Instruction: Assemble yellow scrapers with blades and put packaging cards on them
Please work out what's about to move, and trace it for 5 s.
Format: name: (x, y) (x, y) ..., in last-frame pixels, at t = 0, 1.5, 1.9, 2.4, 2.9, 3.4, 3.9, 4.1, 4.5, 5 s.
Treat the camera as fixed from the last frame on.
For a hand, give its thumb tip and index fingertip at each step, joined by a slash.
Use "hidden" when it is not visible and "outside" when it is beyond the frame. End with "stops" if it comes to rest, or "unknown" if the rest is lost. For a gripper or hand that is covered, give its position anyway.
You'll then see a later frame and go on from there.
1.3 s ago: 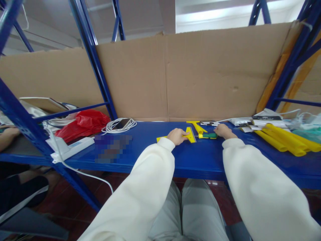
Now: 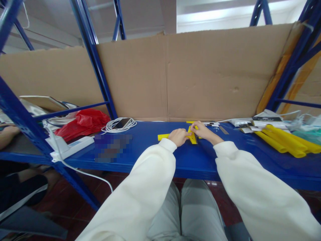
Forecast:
yellow scraper: (186, 136) (183, 127) (180, 124) (175, 123) (178, 134) (178, 137) stops
left hand: (187, 138)/(191, 135) (181, 129)/(183, 122) (181, 124)/(183, 119) (181, 119)/(179, 122) (184, 129)/(183, 129) (186, 131)/(187, 131) stops
right hand: (191, 129)/(190, 130) (211, 122)/(208, 123) (218, 131)/(215, 131) (219, 132)/(217, 131) (213, 126)/(212, 127) (186, 127)/(189, 128) (187, 128)/(190, 129) (187, 128)/(190, 129) (187, 127)/(190, 129) (188, 128)/(191, 126)

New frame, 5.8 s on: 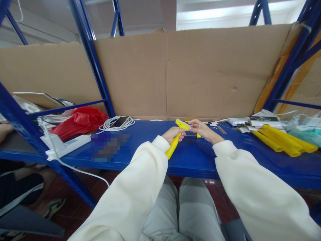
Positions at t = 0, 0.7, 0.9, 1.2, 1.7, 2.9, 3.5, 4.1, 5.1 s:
yellow scraper: (177, 136) (175, 134) (174, 135) (174, 134) (172, 136) stops
green and yellow screwdriver: (199, 136) (199, 136) (200, 135) (198, 135) (196, 126) (194, 125) stops
left hand: (186, 131)/(186, 130) (181, 128)/(181, 128) (180, 130)/(180, 129) (181, 131)/(180, 130) (178, 132)/(178, 130) stops
right hand: (187, 129)/(188, 124) (193, 129)/(199, 131) (202, 139)/(204, 135) (204, 137)/(204, 133) (201, 128)/(200, 124) (199, 127)/(199, 123) stops

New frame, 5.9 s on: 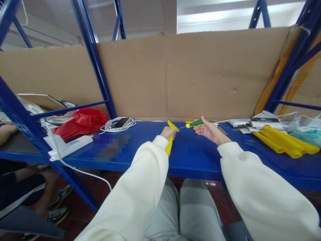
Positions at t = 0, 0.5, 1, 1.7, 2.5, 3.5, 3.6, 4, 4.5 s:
right hand: (200, 115)/(194, 122) (199, 115)/(200, 121) (200, 115)/(202, 121) (199, 116)/(201, 119) (199, 117)/(201, 119) (199, 117)/(201, 120) (200, 117)/(202, 121) (200, 118)/(200, 119) (200, 118)/(203, 121)

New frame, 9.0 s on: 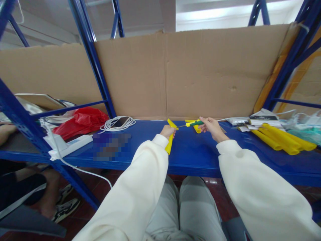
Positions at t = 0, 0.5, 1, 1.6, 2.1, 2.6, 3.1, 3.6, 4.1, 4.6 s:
yellow scraper: (171, 135) (172, 135) (172, 136) (171, 135) (172, 134) (174, 123) (182, 129) stops
green and yellow screwdriver: (192, 124) (192, 123) (192, 123) (190, 128) (185, 134) stops
left hand: (178, 130)/(177, 129) (177, 130)/(178, 129) (176, 130)/(177, 130) (176, 130)/(176, 129) (177, 130)/(175, 122) (176, 124)/(177, 115) (181, 132)/(186, 126) stops
right hand: (198, 116)/(203, 122) (197, 115)/(204, 121) (198, 115)/(204, 120) (194, 121)/(199, 124) (190, 137)/(193, 133) (195, 130)/(196, 132) (217, 130)/(215, 127) (215, 128)/(213, 128) (210, 129)/(210, 131) (204, 125)/(201, 127)

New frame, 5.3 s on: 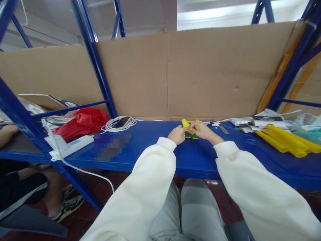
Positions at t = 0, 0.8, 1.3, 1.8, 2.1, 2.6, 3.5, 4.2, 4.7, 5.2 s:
right hand: (190, 128)/(191, 130) (190, 129)/(191, 131) (190, 130)/(191, 132) (192, 131)/(191, 133) (202, 126)/(200, 128) (216, 130)/(213, 130) (217, 130)/(213, 127) (216, 129)/(210, 128) (212, 128)/(209, 130) (210, 131)/(208, 132)

